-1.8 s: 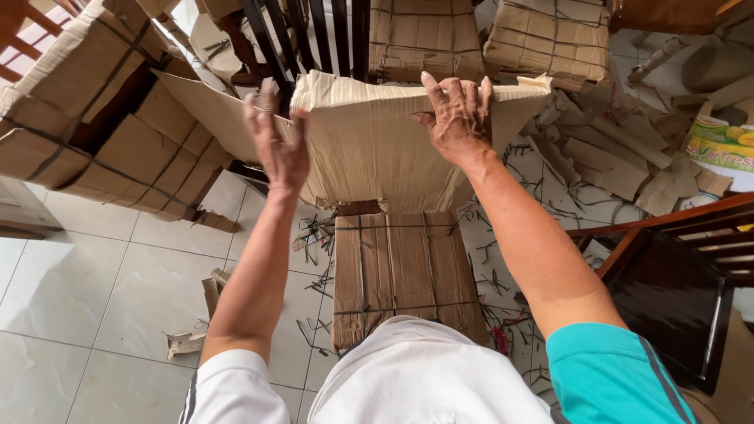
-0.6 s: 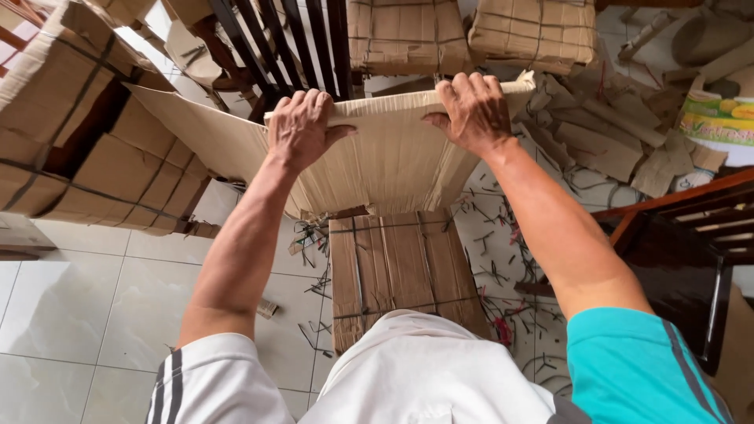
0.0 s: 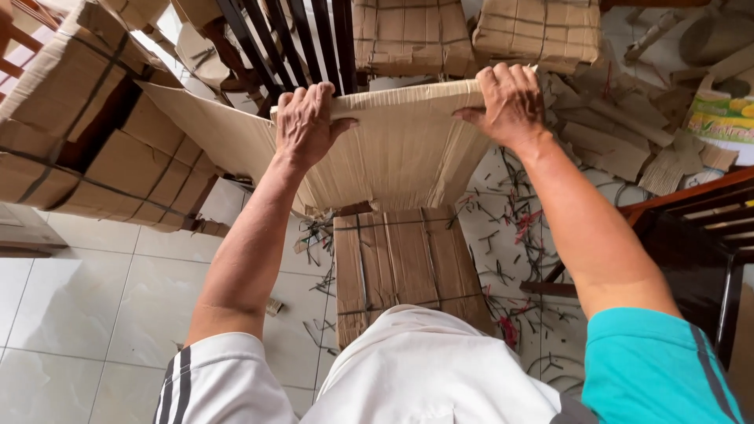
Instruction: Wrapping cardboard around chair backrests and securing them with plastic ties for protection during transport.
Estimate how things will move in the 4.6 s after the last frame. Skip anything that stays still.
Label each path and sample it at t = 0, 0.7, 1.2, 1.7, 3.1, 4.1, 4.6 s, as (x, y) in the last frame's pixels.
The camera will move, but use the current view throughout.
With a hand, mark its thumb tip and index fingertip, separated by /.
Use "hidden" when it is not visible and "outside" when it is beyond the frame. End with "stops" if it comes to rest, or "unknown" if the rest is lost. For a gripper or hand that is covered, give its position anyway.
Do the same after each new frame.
large tan cardboard sheet: (377, 144) (375, 141) (376, 143) (379, 142) (402, 149) (383, 148) (388, 142)
left hand: (360, 121)/(330, 98) (350, 138)/(324, 100) (362, 123)/(323, 100) (302, 91)/(313, 107) (374, 120)/(365, 93) (364, 119)/(342, 95) (373, 124)/(340, 109)
right hand: (452, 119)/(484, 87) (450, 116)/(493, 82) (451, 115)/(490, 78) (450, 117)/(491, 83) (444, 112)/(458, 72) (416, 118)/(437, 92) (447, 117)/(477, 99)

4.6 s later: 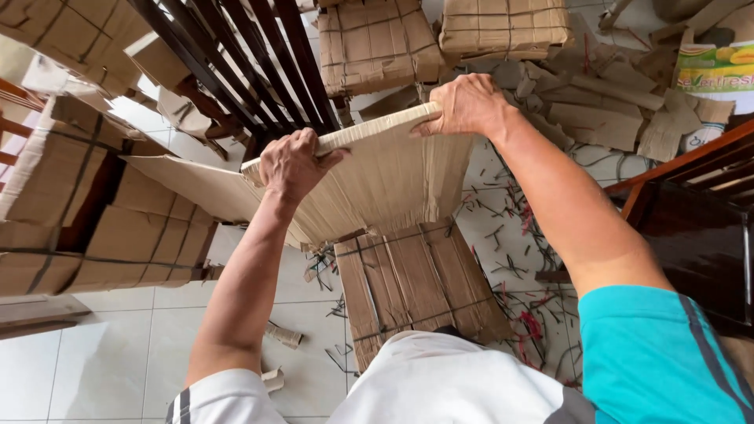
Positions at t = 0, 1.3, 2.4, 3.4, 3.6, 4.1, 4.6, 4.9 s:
left hand: (345, 163)/(311, 154) (262, 136)/(229, 135) (280, 142)/(277, 145) (384, 136)/(360, 138) (381, 141)/(360, 144) (381, 133)/(349, 157) (379, 135)/(362, 141) (376, 148)/(344, 145)
right hand: (416, 142)/(444, 118) (369, 148)/(378, 123) (368, 147)/(375, 122) (368, 159)/(388, 128) (368, 159)/(390, 140) (364, 151)/(390, 143) (372, 144)/(404, 133) (372, 147)/(405, 128)

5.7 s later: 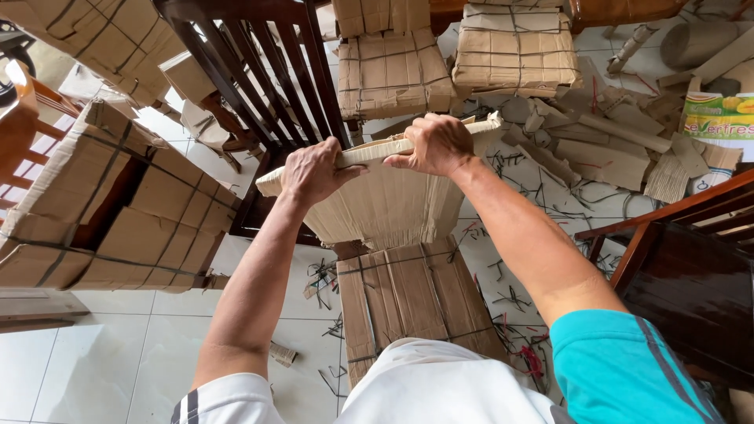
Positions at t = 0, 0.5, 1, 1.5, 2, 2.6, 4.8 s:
left hand: (364, 176)/(333, 160) (340, 185)/(310, 179) (333, 185)/(310, 175) (376, 178)/(356, 161) (372, 180)/(350, 161) (341, 187)/(310, 172) (390, 173)/(354, 159)
right hand: (388, 166)/(416, 147) (389, 166)/(415, 146) (387, 166)/(415, 145) (390, 166)/(416, 144) (397, 165)/(432, 145) (409, 163)/(444, 143) unknown

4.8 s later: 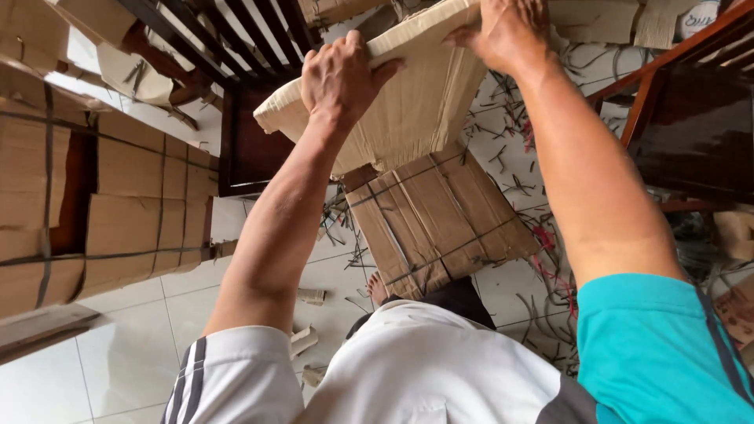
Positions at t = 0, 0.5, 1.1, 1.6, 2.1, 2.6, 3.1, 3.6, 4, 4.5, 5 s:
large tan cardboard sheet: (395, 100) (402, 108) (483, 112) (478, 104) (478, 100) (481, 103) stops
left hand: (405, 66)/(356, 59) (425, 72)/(371, 70) (539, 75)/(485, 49) (507, 79)/(465, 53) (498, 87)/(485, 31) (497, 42)/(447, 60) (435, 8)/(402, 36) (367, 129)/(364, 121) (383, 268)/(382, 275) (427, 333)/(415, 336) (507, 361)/(495, 349)

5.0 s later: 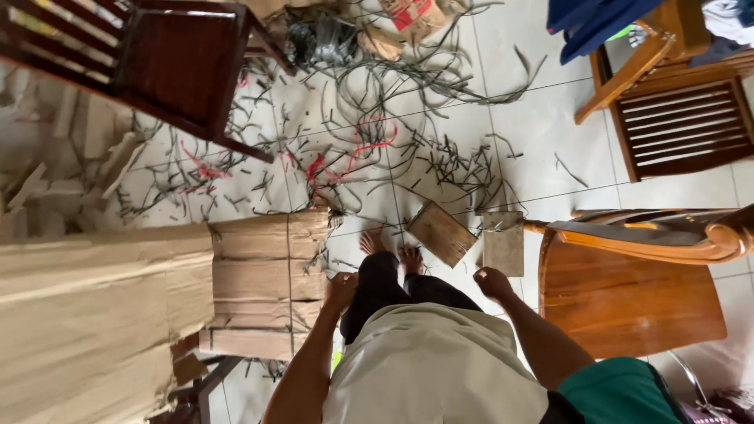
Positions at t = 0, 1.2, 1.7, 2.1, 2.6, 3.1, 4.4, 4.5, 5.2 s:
black plastic tie: hidden hidden hidden (408, 139) (365, 117) (317, 210) (108, 414) (85, 409) outside
left hand: (356, 272)/(352, 275) (364, 218)/(343, 204) (367, 206)/(359, 203) (361, 209)/(353, 205) (376, 136)/(382, 140) (241, 201)/(269, 206) outside outside outside
right hand: (473, 274)/(474, 273) (418, 188)/(426, 190) (418, 144)/(424, 138) (410, 148)/(409, 143) (372, 144)/(363, 148) (353, 197)/(359, 199) (137, 317)/(147, 315) (110, 290)/(122, 288) outside

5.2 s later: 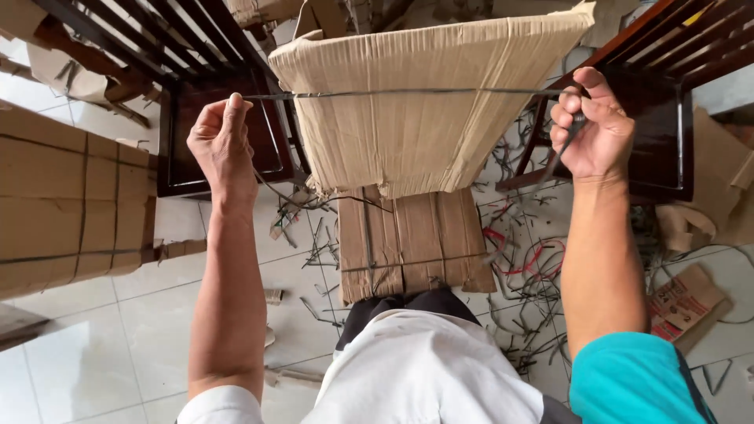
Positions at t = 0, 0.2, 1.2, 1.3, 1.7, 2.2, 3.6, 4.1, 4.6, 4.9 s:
large tan cardboard sheet: (406, 106) (406, 106) (409, 111) (407, 111) (409, 106) (407, 100) (421, 76) (424, 97) stops
black plastic tie: (395, 92) (409, 80) (428, 22) (425, 22) (427, 23) (432, 15) hidden (518, 173) (322, 142) (372, 135)
left hand: (236, 96)/(247, 107) (243, 82)/(252, 91) (257, 45)/(274, 63) (261, 46)/(277, 63) (279, 48)/(287, 67) (288, 54)/(295, 59) (289, 53)/(297, 54) (292, 77)/(299, 77) (338, 147)/(350, 156) (419, 143)/(435, 157)
right hand: (581, 107)/(581, 77) (585, 96)/(594, 70) (606, 4)/outside (604, 4)/outside (603, 14)/outside (593, 61)/(574, 73) (527, 159)/(520, 176) (516, 194)/(506, 212) (503, 205)/(491, 222) (478, 201)/(468, 210)

